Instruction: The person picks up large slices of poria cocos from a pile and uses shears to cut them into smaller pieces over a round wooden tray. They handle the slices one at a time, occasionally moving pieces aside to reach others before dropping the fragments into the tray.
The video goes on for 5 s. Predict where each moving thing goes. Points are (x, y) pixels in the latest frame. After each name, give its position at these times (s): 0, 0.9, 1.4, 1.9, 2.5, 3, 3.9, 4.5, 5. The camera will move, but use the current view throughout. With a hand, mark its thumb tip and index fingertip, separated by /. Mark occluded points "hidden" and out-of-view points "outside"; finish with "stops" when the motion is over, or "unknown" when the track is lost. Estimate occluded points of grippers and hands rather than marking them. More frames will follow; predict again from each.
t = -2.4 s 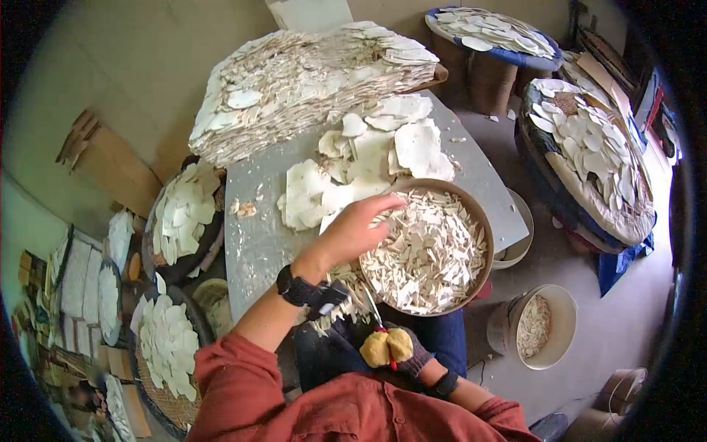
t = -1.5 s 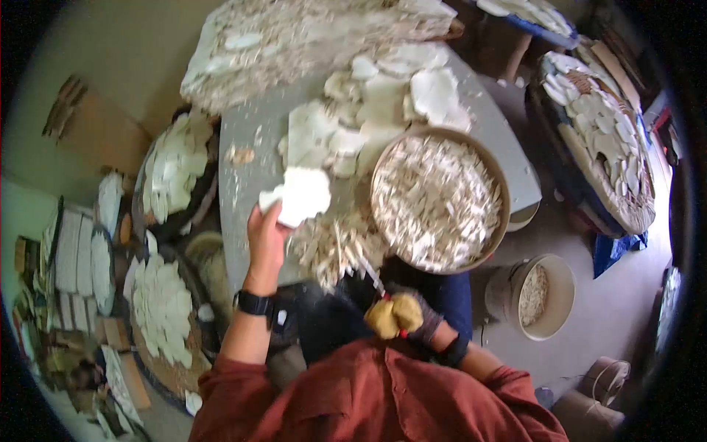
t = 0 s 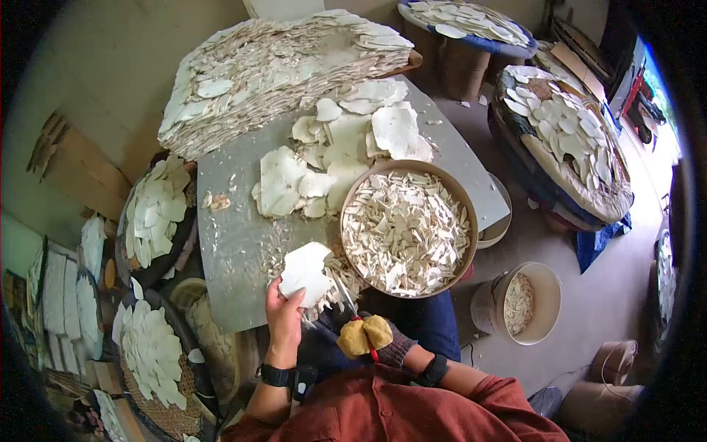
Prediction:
shears with yellow padded handles: (358, 319) (353, 323) (342, 317) (347, 315) (345, 310) (347, 301) (337, 300) (341, 317) (346, 321)
medium irregular white poria slice: (306, 273) (306, 280) (303, 268) (310, 270) (314, 270) (317, 278) (297, 281) (306, 297) (304, 288)
left hand: (302, 290)/(290, 273) (288, 289)/(279, 271) (303, 286)/(285, 271) (310, 282)/(295, 265) (309, 281)/(297, 264) (314, 281)/(304, 262) (296, 280)/(292, 265) (303, 297)/(304, 285) (302, 290)/(292, 274)
right hand: (362, 327)/(348, 331) (360, 324)/(351, 324) (351, 325)/(339, 320) (348, 326)/(338, 322) (342, 327)/(333, 326) (343, 323)/(336, 319) (339, 315)/(327, 312) (345, 325)/(334, 325) (343, 336)/(339, 331)

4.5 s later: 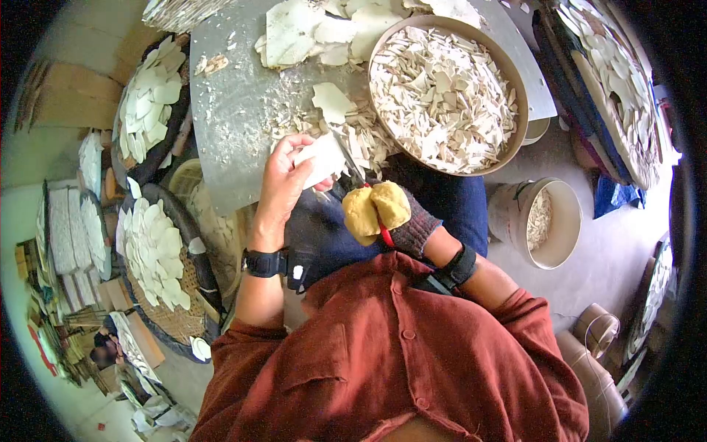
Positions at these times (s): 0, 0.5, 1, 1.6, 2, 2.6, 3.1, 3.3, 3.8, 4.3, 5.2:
shears with yellow padded handles: (366, 187) (368, 194) (367, 195) (363, 196) (362, 199) (352, 233) (408, 184) (413, 182) (428, 189) (420, 186) (418, 189)
jagged white poria offcut: (331, 103) (331, 103) (331, 103) (331, 103) (331, 103) (331, 103) (342, 103) (378, 138) (393, 145) (391, 126) (394, 129)
left hand: (317, 158)/(318, 143) (316, 149)/(303, 129) (321, 155)/(314, 134) (317, 158)/(312, 142) (318, 165)/(321, 149) (284, 128)/(278, 130) (331, 118)/(324, 105) (367, 149)/(358, 129) (384, 155)/(384, 133) (379, 123)/(362, 101) (397, 131)/(385, 105)
right hand: (370, 199)/(356, 198) (364, 214)/(358, 206) (365, 214)/(357, 208) (359, 217)/(352, 210) (360, 219)/(356, 210) (357, 259)/(348, 234) (408, 198)/(394, 198) (411, 193)/(395, 187) (416, 207)/(410, 199) (414, 203)/(404, 196) (406, 214)/(402, 201)

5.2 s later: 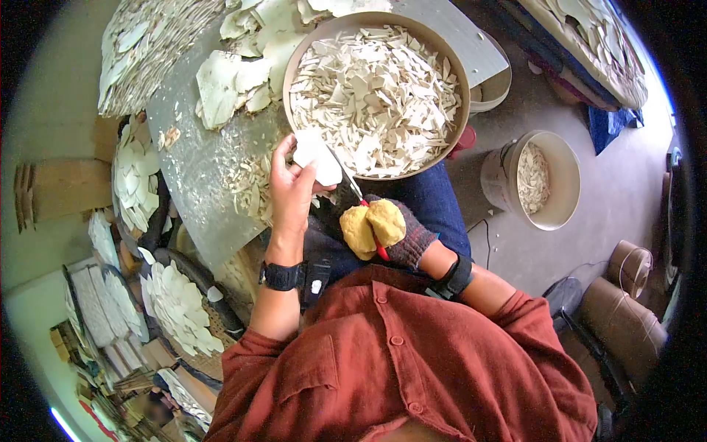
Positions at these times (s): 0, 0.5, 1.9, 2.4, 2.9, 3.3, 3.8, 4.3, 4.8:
shears with yellow padded handles: (365, 204) (368, 199) (347, 221) (344, 217) (339, 207) (336, 218) (329, 224) (323, 222) (330, 223)
jagged white poria offcut: (317, 158) (328, 177) hidden hidden hidden hidden hidden hidden hidden
small white poria slice: (258, 99) (258, 99) (258, 99) (229, 129) (298, 190) (282, 195) (276, 202) (276, 202) (286, 203)
left hand: (316, 161)/(302, 137) (325, 178)/(323, 154) (180, 202)/(173, 190) (221, 132)/(222, 124) (289, 194)/(283, 178) (275, 201)/(268, 183) (268, 205)/(265, 189) (266, 209)/(258, 195) (276, 207)/(275, 193)
right hand: (357, 232)/(352, 220) (372, 213)/(358, 204) (351, 243)/(343, 238) (345, 232)/(342, 234) (336, 232)/(329, 226) (336, 249)/(330, 237) (328, 247)/(327, 244) (324, 239)/(318, 237) (330, 253)/(327, 243)

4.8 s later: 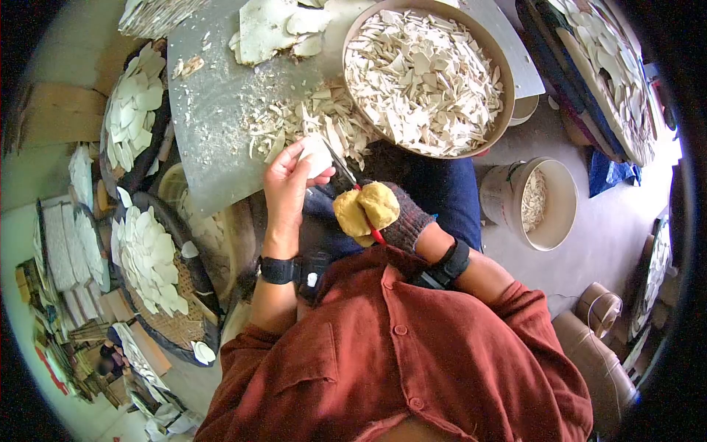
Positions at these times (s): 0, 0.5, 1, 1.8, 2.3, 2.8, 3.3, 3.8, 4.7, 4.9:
shears with yellow padded handles: (358, 188) (357, 193) (347, 195) (356, 232) (370, 171) (378, 173) (395, 173) (394, 170) (391, 176) (387, 177)
small white poria slice: (316, 156) (304, 143) (294, 165) hidden hidden hidden hidden hidden hidden hidden
rounded white poria slice: (308, 21) (308, 21) (308, 21) (322, 22) (309, 132) (333, 131) (360, 138) (358, 143) (351, 134) (343, 133)
left hand: (311, 155)/(310, 141) (302, 146)/(293, 132) (281, 159)/(282, 150) (309, 32)/(316, 10) (297, 134)/(290, 110) (332, 135)/(315, 103) (363, 140)/(359, 107) (354, 140)/(344, 114) (349, 133)/(352, 112) (336, 130)/(323, 106)
right hand: (352, 219)/(349, 208) (353, 211)/(346, 209) (349, 226)/(345, 216) (369, 251)/(360, 229) (379, 184)/(362, 185) (371, 196)/(361, 188) (383, 213)/(380, 195) (385, 193)/(374, 183) (382, 204)/(379, 192) (380, 202)/(375, 193)

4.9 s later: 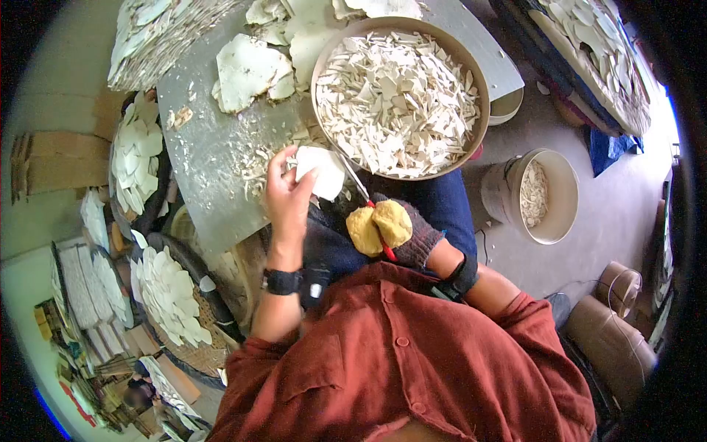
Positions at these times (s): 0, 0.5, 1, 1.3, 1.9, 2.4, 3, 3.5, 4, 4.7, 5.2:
shears with yellow padded handles: (370, 204) (364, 205) (353, 202) (343, 213) (351, 218) (355, 232) (361, 226) (369, 209) (311, 220) (283, 266) (351, 189)
rounded white poria slice: (320, 172) (317, 180) (296, 192) (275, 194) (176, 239) hidden hidden hidden hidden hidden hidden
large speckled white poria slice: (249, 71) (249, 71) (249, 71) (249, 71) (249, 71) (249, 71) (226, 130) (266, 152) (253, 180) (243, 231) (244, 222)
left hand: (312, 172)/(298, 150) (316, 180)/(308, 159) (294, 187)/(285, 167) (279, 187)/(269, 172) (181, 215)/(169, 196) (238, 97)/(239, 74) (188, 172)/(194, 159) (217, 195)/(219, 177) (229, 199)/(228, 163) (221, 260)/(210, 236) (219, 256)/(210, 231)
right hand: (366, 229)/(361, 222) (362, 223)/(354, 220) (354, 217)/(342, 220) (344, 234)/(338, 233) (355, 238)/(350, 239) (359, 240)/(355, 238) (363, 228)/(359, 237) (382, 212)/(370, 216) (308, 241)/(310, 227) (270, 279)/(264, 272) (362, 206)/(346, 209)

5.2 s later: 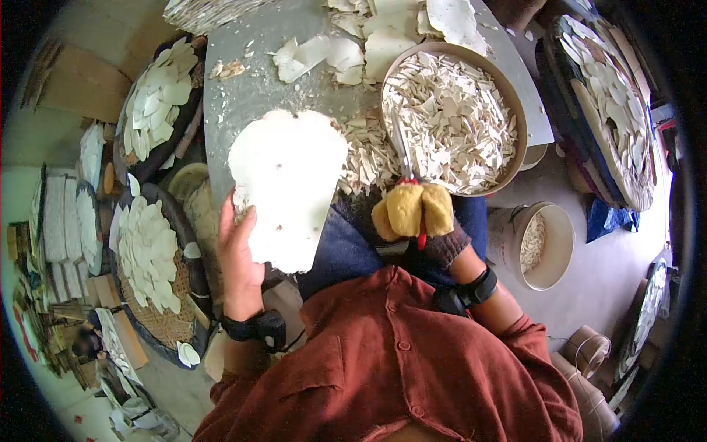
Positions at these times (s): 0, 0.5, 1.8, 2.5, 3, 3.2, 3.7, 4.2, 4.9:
shears with yellow padded handles: (410, 182) (406, 184) (404, 191) (394, 201) (390, 202) (392, 203) (394, 203) stops
large speckled white poria slice: (285, 186) (340, 174) (329, 181) (326, 188) (327, 196) (323, 198) (326, 190) (330, 193) (309, 161)
left hand: (255, 211)/(248, 184) (327, 197)/(303, 165) (323, 197)/(302, 162) (315, 202)/(301, 166) (313, 207)/(299, 173) (314, 209)/(302, 175) (313, 203)/(301, 165) (311, 203)/(301, 165) (270, 186)/(267, 172)
right hand: (416, 201)/(399, 200) (392, 208)/(386, 198) (390, 213)/(387, 208) (387, 217)/(378, 213) (380, 225)/(378, 220) (383, 223)/(378, 226) (385, 219)/(381, 222) (387, 230)/(386, 222) (392, 229)/(381, 221)

